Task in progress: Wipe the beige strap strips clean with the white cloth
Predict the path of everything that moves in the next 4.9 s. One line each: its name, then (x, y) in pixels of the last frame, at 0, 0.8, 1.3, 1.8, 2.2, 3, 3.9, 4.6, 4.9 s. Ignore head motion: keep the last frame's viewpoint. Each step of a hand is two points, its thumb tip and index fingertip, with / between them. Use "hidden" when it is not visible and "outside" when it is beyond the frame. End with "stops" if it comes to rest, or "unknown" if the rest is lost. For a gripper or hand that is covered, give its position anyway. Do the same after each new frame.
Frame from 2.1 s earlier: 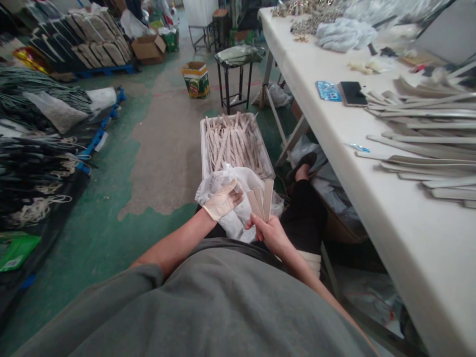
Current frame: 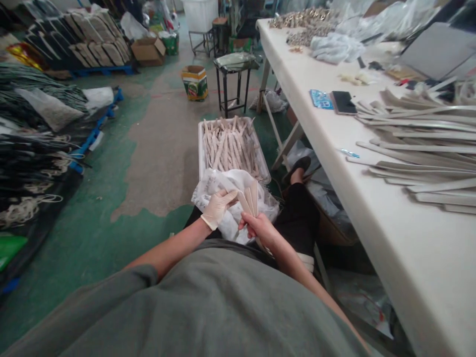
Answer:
beige strap strip: (246, 205) (217, 198) (207, 214) (218, 212) (224, 214) (229, 212) (230, 217) (231, 242) (247, 232)
beige strap strip: (251, 203) (228, 201) (215, 208) (218, 207) (223, 209) (246, 213) (248, 207) (280, 183) (259, 189)
beige strap strip: (255, 200) (232, 195) (220, 206) (220, 204) (224, 206) (247, 208) (253, 204) (286, 178) (264, 188)
left hand: (240, 191)/(235, 191) (215, 199)/(217, 198) (193, 210)/(191, 213) (212, 213)/(207, 216) (210, 211)/(206, 214) (206, 205)/(202, 208) (216, 214)/(223, 213) (238, 194)/(244, 198) (264, 217)/(259, 223)
right hand: (240, 213)/(241, 226) (226, 209)/(231, 223) (214, 220)/(221, 231) (219, 218)/(228, 229) (220, 218)/(230, 230) (238, 220)/(248, 234) (235, 217)/(233, 222) (260, 191)/(255, 194) (250, 198)/(251, 205)

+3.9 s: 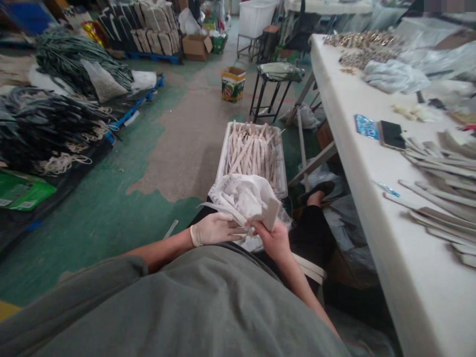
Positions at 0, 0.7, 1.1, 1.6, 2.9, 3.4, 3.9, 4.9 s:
beige strap strip: (242, 220) (238, 245) (256, 240) (280, 221) (269, 127) (268, 174) (268, 174) hidden
beige strap strip: (268, 216) (308, 201) (284, 201) (357, 256) (305, 174) (326, 251) (326, 245) (295, 198)
beige strap strip: (273, 214) (316, 197) (289, 202) (362, 257) (310, 170) (335, 247) (334, 243) (302, 192)
white cloth sack: (248, 203) (248, 203) (248, 203) (248, 203) (248, 203) (248, 213) (252, 212) (259, 211)
left hand: (232, 214)/(239, 215) (261, 201)/(263, 206) (282, 230)/(274, 235) unknown
right hand: (252, 222)/(248, 227) (286, 204)/(277, 205) (273, 208)/(271, 215) (339, 249)/(335, 245) (296, 176)/(292, 179) (312, 242)/(304, 240) (312, 241)/(304, 238) (273, 202)/(273, 206)

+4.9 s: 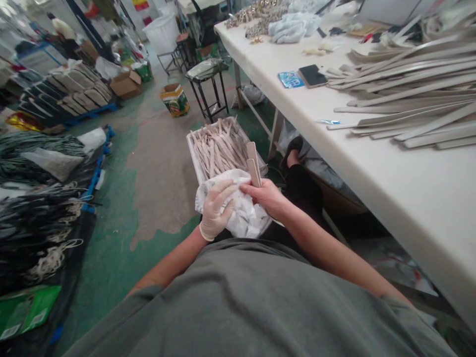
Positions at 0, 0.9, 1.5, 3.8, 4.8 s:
beige strap strip: (254, 174) (249, 176) (248, 177) hidden (220, 192)
beige strap strip: (256, 166) (246, 171) (245, 175) hidden (234, 192)
left hand: (232, 199)/(236, 190) (257, 211)/(252, 209) (261, 215)/(258, 216) unknown

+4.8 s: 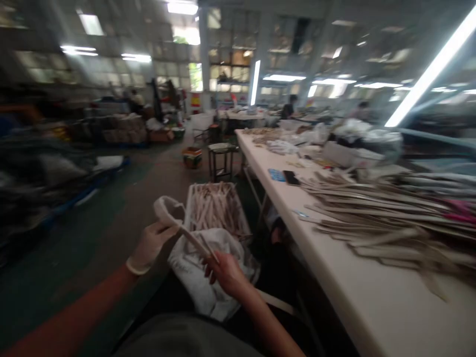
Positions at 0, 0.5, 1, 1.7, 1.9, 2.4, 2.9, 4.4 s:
beige strap strip: (199, 246) (193, 284) (185, 281) (196, 281) (183, 274) (205, 297) (193, 312) (207, 192)
beige strap strip: (211, 251) (210, 277) (201, 271) (219, 263) (197, 292) (275, 270) (250, 237) (267, 236)
left hand: (182, 233)/(179, 229) (181, 275)/(175, 281) (191, 275)/(188, 280) (191, 274)/(188, 278) (193, 283)/(193, 285) (138, 254)/(150, 248) (213, 260)/(221, 268) (214, 181)/(211, 190)
right hand: (204, 260)/(201, 272) (202, 284)/(213, 302) (197, 280)/(209, 297) (205, 273)/(203, 263) (195, 285)/(186, 283) (250, 295)/(250, 308) (234, 248)/(232, 253) (259, 242)/(260, 239)

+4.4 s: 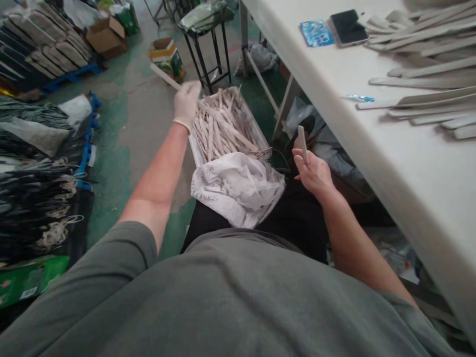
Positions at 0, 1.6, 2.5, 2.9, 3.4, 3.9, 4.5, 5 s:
beige strap strip: (205, 107) (217, 141) stops
beige strap strip: (303, 146) (281, 151) (265, 147) (261, 196) (252, 204) (254, 202) (161, 205) (199, 217)
thin translucent white wrapping strip: hidden (255, 160) (252, 178) (251, 203) (247, 199) (249, 187) (87, 190) (161, 224)
left hand: (208, 81)/(210, 101) (222, 155)/(220, 160) (253, 216)/(251, 221) (233, 187)/(236, 192) (242, 182)/(246, 187) (259, 206)/(263, 206) (88, 196)/(95, 195) (189, 212)/(188, 215)
right hand: (293, 156)/(291, 151) (256, 166)/(250, 171) (248, 158)/(244, 165) (256, 205)/(261, 228) (247, 216)/(256, 238) (248, 211)/(254, 234) (209, 216)/(219, 226) (209, 222)/(224, 231)

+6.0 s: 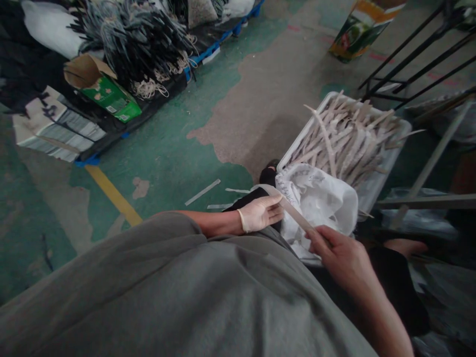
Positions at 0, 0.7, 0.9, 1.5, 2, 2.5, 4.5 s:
beige strap strip: (296, 215) (289, 208) (307, 223) (338, 251) (329, 237) (291, 254) (344, 173)
thin translucent white wrapping strip: (260, 188) (268, 190) (274, 190) (305, 200) (305, 214) (309, 274) hidden
left hand: (282, 196)/(278, 199) (297, 211)/(289, 210) (293, 205)/(285, 205) (295, 201)/(298, 204) (314, 221)/(322, 233) (312, 172)/(317, 173) (354, 124)/(345, 132)
right hand: (309, 231)/(312, 246) (301, 220)/(304, 235) (317, 232)/(320, 250) (362, 301)/(368, 287) (354, 249)/(338, 243) (402, 298)/(373, 287) (348, 193)/(345, 187)

